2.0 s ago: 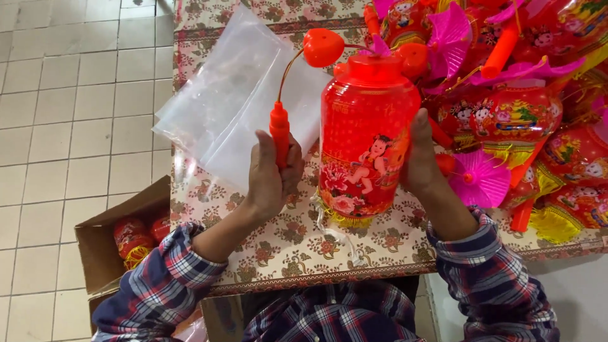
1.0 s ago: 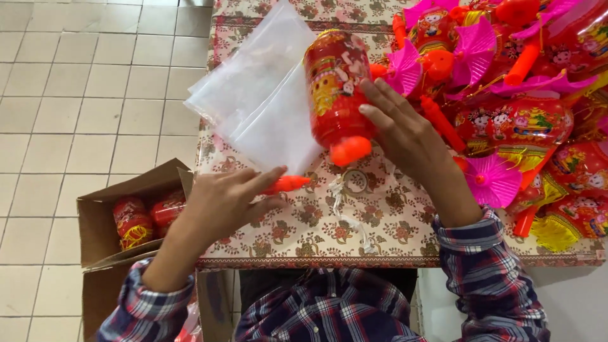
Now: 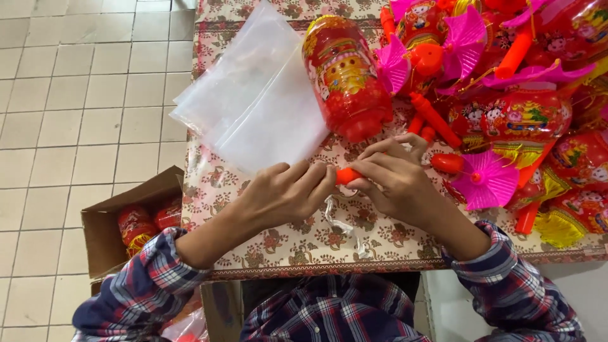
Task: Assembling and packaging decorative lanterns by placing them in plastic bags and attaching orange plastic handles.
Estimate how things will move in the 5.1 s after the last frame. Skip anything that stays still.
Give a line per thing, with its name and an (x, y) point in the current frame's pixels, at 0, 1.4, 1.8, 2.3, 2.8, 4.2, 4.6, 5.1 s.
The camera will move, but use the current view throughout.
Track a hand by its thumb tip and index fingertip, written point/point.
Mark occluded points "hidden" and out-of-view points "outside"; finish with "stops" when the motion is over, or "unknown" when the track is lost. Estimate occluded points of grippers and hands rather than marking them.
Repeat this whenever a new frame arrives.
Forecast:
orange plastic handle tube: (321, 178) (326, 173) (324, 170) (323, 176) (319, 175) (324, 171) (318, 164) (321, 160)
orange handle cap with wire: (351, 175) (355, 173) (354, 172) (353, 175) (350, 174) (360, 174) (376, 222) (376, 222)
blue and white battery: hidden hidden hidden hidden hidden hidden (360, 157) (347, 190)
left hand: (333, 180)/(329, 173) (341, 179)/(340, 163) (336, 172)/(336, 162) (338, 196)/(340, 166) (338, 183)/(332, 167) (341, 174)/(344, 165) (335, 165)/(339, 158) (331, 169)/(337, 153)
right hand: (346, 181)/(350, 166) (353, 178)/(357, 162) (350, 176)/(354, 160) (348, 178)/(351, 163) (348, 177)/(351, 161) (352, 176)/(350, 154) (374, 158)/(377, 147) (361, 184)/(351, 175)

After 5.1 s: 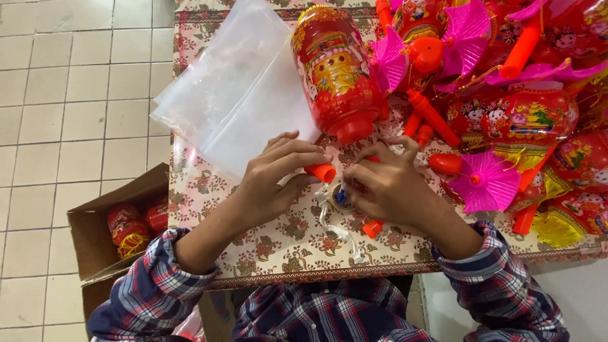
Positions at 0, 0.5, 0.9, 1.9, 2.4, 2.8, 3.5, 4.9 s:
orange plastic handle tube: (313, 169) (318, 136) (315, 132) (315, 158) (318, 175) (330, 183) (321, 184) (329, 175)
orange handle cap with wire: (372, 228) (372, 228) (372, 228) (372, 228) (364, 223) (365, 180) (355, 181) (367, 174)
blue and white battery: hidden hidden (373, 160) (350, 195) stops
left hand: (324, 178)/(330, 161) (344, 158)/(349, 167) (324, 145)/(321, 118) (329, 165)/(330, 144) (333, 179)/(338, 162) (341, 195)/(338, 180) (338, 193)/(338, 183) (335, 185)/(317, 172)
right hand: (356, 188)/(346, 178) (360, 171)/(336, 163) (388, 155)/(374, 153) (342, 188)/(352, 181) (367, 229)/(356, 214) (363, 188)/(363, 174) (355, 188)/(354, 175) (363, 181)/(366, 169)

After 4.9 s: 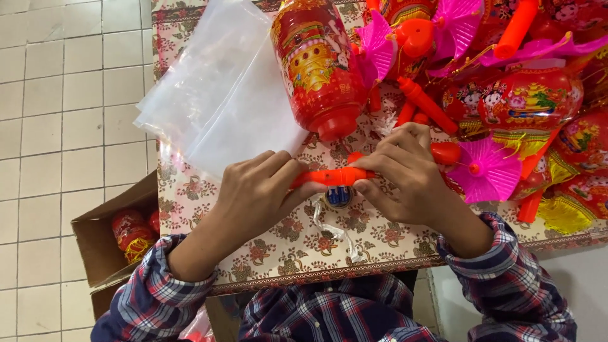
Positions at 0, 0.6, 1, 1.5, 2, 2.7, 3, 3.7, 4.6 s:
red cylindrical printed lantern: (318, 66) (318, 66) (318, 66) (318, 66) (318, 66) (306, 63) (291, 62) (322, 24) (289, 102)
orange plastic handle tube: (316, 178) (318, 173) (318, 173) (316, 176) (315, 181) (238, 130) (215, 125) (181, 152) (224, 118)
orange handle cap with wire: (353, 176) (354, 174) (355, 172) (354, 174) (350, 181) (252, 122) (211, 107) (147, 103) (195, 89)
bunch of white strings: (385, 123) (385, 123) (385, 123) (385, 123) (385, 123) (385, 123) (385, 123) (385, 123) (380, 145)
left hand: (323, 187)/(305, 174) (319, 179)/(316, 163) (323, 183)/(316, 165) (326, 186)/(319, 168) (314, 177)/(321, 174) (233, 154)/(249, 125) (197, 145)/(240, 111) (160, 161)/(214, 109) (248, 122)/(251, 97)
right hand: (352, 183)/(355, 168) (353, 181)/(353, 166) (352, 180)/(355, 163) (352, 179)/(356, 166) (364, 176)/(356, 178) (388, 132)/(372, 110) (320, 128)/(311, 75) (299, 113)/outside (382, 159)/(379, 135)

